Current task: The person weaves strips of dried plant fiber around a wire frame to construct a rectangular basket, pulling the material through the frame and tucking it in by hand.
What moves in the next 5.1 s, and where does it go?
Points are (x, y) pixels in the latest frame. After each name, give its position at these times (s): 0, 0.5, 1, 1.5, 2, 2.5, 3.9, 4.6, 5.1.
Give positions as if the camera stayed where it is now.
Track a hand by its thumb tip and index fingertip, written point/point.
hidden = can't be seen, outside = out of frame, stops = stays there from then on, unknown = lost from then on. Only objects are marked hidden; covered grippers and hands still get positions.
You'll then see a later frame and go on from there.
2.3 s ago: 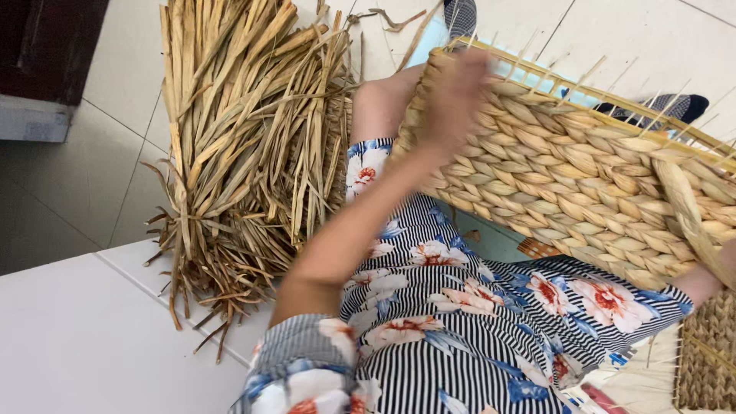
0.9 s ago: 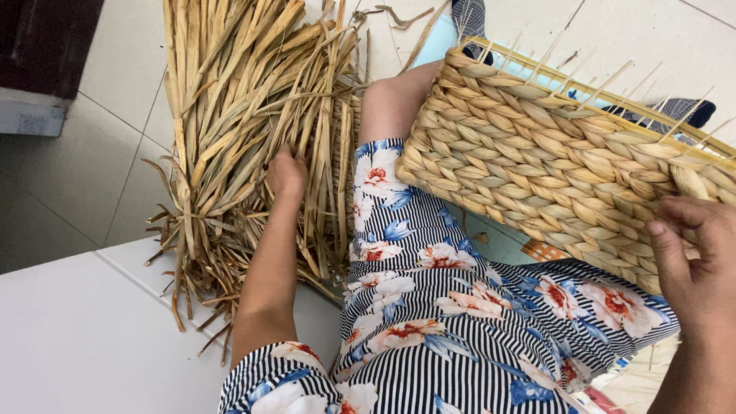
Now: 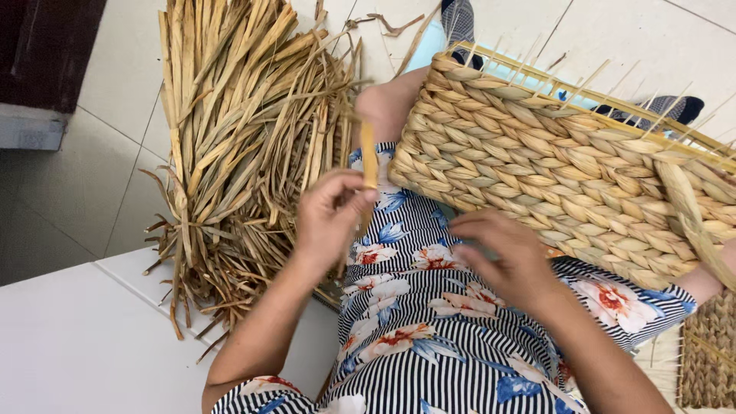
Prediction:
rectangular woven basket on wire frame: (558, 173) (558, 173) (558, 173) (558, 173) (543, 163) (528, 148) (525, 157) (528, 157) (535, 156)
long dried fiber strip: (368, 155) (417, 155) (457, 194) (630, 224) outside outside outside outside outside
left hand: (368, 195)/(364, 197) (424, 229)/(423, 211) (424, 160)/(424, 139) (485, 162)/(487, 152) (666, 178)/(663, 171) (649, 160)/(645, 158) (675, 147)/(686, 136) (688, 145)/(690, 139) (698, 166)/(686, 156)
right hand: (459, 251)/(459, 231) (417, 257)/(410, 235) (540, 251)/(532, 250) (674, 266)/(682, 255) (680, 207)/(688, 193) (648, 152)/(658, 135) (668, 175)/(661, 178) (724, 200)/outside outside

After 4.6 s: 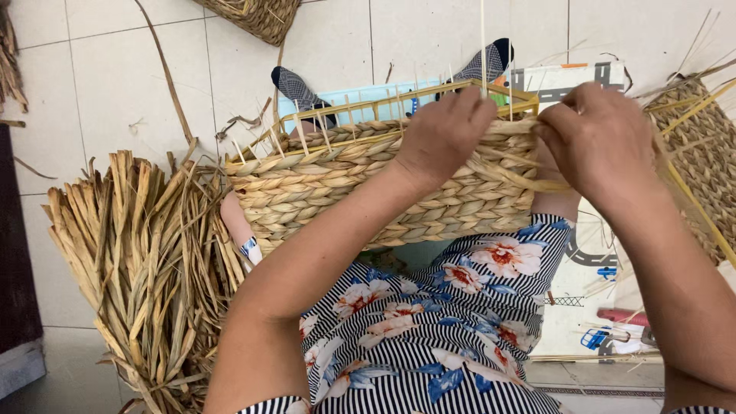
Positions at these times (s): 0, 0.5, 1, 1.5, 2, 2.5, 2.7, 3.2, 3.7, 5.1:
long dried fiber strip: (531, 127) (518, 109) (585, 94) (536, 106) (538, 115) (542, 116) (540, 118) (530, 141) (535, 129) (586, 73)
left hand: (475, 114)/(473, 109) (491, 127)/(481, 122) (484, 112)/(482, 109) (482, 121)/(490, 113) (500, 107)/(501, 98) (506, 111)/(506, 107) (512, 112)/(504, 111) (506, 115)/(501, 110) (514, 108)/(508, 107) (529, 109)/(525, 107)
right hand: (531, 141)/(545, 134) (539, 115)/(552, 113) (498, 102)/(492, 99) (537, 123)/(534, 104) (520, 125)/(538, 116) (553, 87)/(570, 87) (550, 76)/(566, 74) (524, 107)/(514, 110) (539, 107)/(553, 99) (520, 149)/(528, 150)

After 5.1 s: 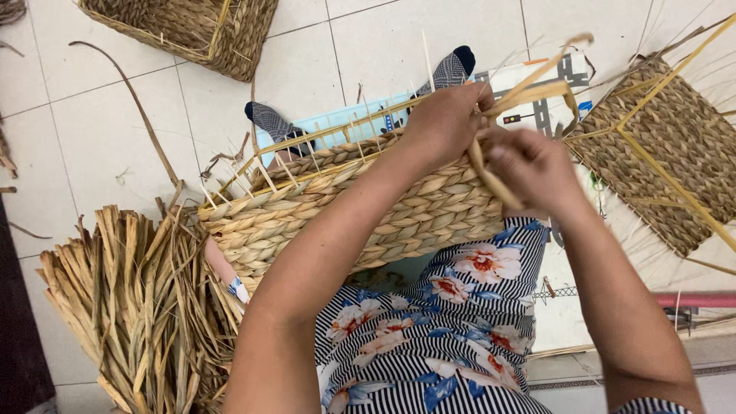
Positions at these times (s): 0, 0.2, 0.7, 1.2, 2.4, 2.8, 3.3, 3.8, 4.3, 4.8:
long dried fiber strip: (535, 78) (583, 98) (587, 138) (585, 146) (579, 171) (587, 185) (590, 208) (437, 167) (588, 99) (605, 69)
left hand: (487, 118)/(483, 117) (479, 119)/(484, 115) (473, 124)/(477, 109) (482, 107)/(485, 100) (470, 127)/(468, 116) (466, 129)/(468, 116) (468, 126)/(471, 113) (470, 129)/(475, 114) (470, 125)/(478, 110) (478, 116)/(480, 89)
right hand: (484, 158)/(492, 158) (500, 122)/(505, 110) (488, 132)/(484, 134) (500, 121)/(498, 115) (509, 107)/(515, 103) (519, 107)/(524, 101) (540, 89)/(545, 72) (551, 95)/(551, 85) outside/(703, 57) (518, 100)/(521, 104)

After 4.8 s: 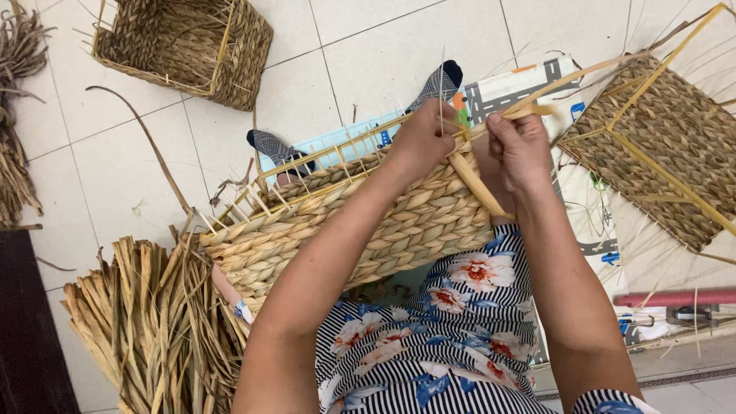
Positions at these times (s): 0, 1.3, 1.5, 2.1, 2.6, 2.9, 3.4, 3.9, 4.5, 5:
rectangular woven basket on wire frame: (348, 216) (352, 242) (401, 236) (386, 253) (372, 252) (365, 258) (363, 253) (359, 257) (375, 250) (368, 252)
long dried fiber strip: (563, 83) (501, 160) (413, 217) (405, 289) (426, 298) (425, 303) (443, 278) (436, 283) (402, 242) (420, 264)
left hand: (450, 135)/(450, 110) (428, 174)/(427, 165) (341, 230)/(344, 222) (307, 266)/(308, 260) (305, 267)/(299, 261) (295, 279)/(290, 273) (309, 258)/(300, 256) (306, 258)/(297, 256) (324, 256)/(325, 249) (312, 262)/(307, 255)
right hand: (489, 117)/(492, 120) (516, 89)/(511, 92) (465, 142)/(469, 135) (438, 214)/(448, 187) (327, 378)/(311, 375) (306, 266)/(305, 259) (333, 251)/(333, 241) (339, 267)/(350, 253) (309, 283)/(309, 279) (325, 263)/(324, 258)

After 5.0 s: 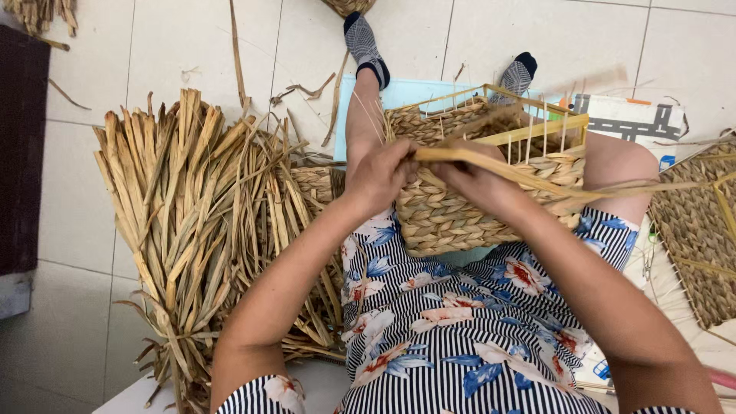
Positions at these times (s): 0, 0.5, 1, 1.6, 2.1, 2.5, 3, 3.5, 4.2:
long dried fiber strip: (563, 195) (580, 207) (582, 206) (566, 234) (524, 269) (590, 252) (601, 245) stops
left hand: (418, 164)/(419, 155) (432, 158)/(424, 158) (429, 153)/(432, 147) (443, 156)/(433, 155) (440, 159)/(438, 156) (434, 155)/(435, 153) (427, 146)/(429, 147) (428, 164)/(428, 168) (403, 143)/(424, 137)
right hand: (432, 171)/(428, 167) (465, 162)/(466, 154) (453, 195)/(470, 182) (451, 183)/(460, 181) (469, 146)/(465, 146) (446, 164)/(447, 162) (432, 187)/(434, 175) (429, 179)/(442, 169) (449, 184)/(451, 171)

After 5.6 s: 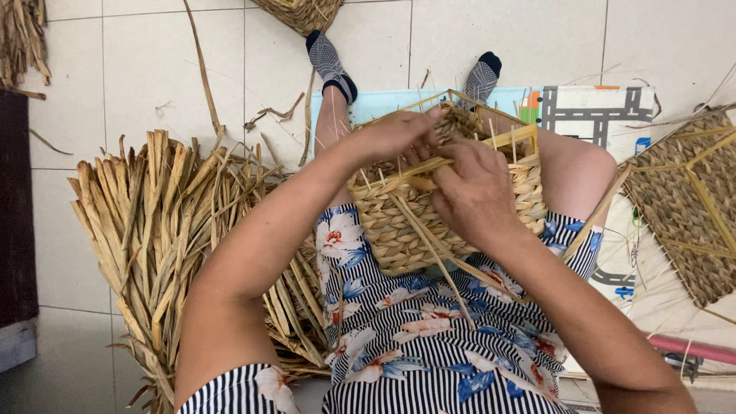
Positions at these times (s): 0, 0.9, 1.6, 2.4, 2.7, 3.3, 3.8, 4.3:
rectangular woven basket on wire frame: (449, 187) (463, 187) (458, 187) (464, 184) (463, 185) stops
left hand: (438, 120)/(430, 157) (426, 166)/(425, 171) (428, 160)/(419, 164) (416, 149)/(411, 156) (416, 148)/(411, 155) (418, 149)/(413, 154) (418, 168)/(432, 169) (414, 169)/(425, 172)
right hand: (439, 187)/(441, 179) (450, 183)/(443, 192) (435, 183)/(443, 193) (464, 196)/(473, 196) (455, 194)/(467, 191) (425, 182)/(440, 192) (454, 208)/(457, 180) (444, 183)/(449, 181)

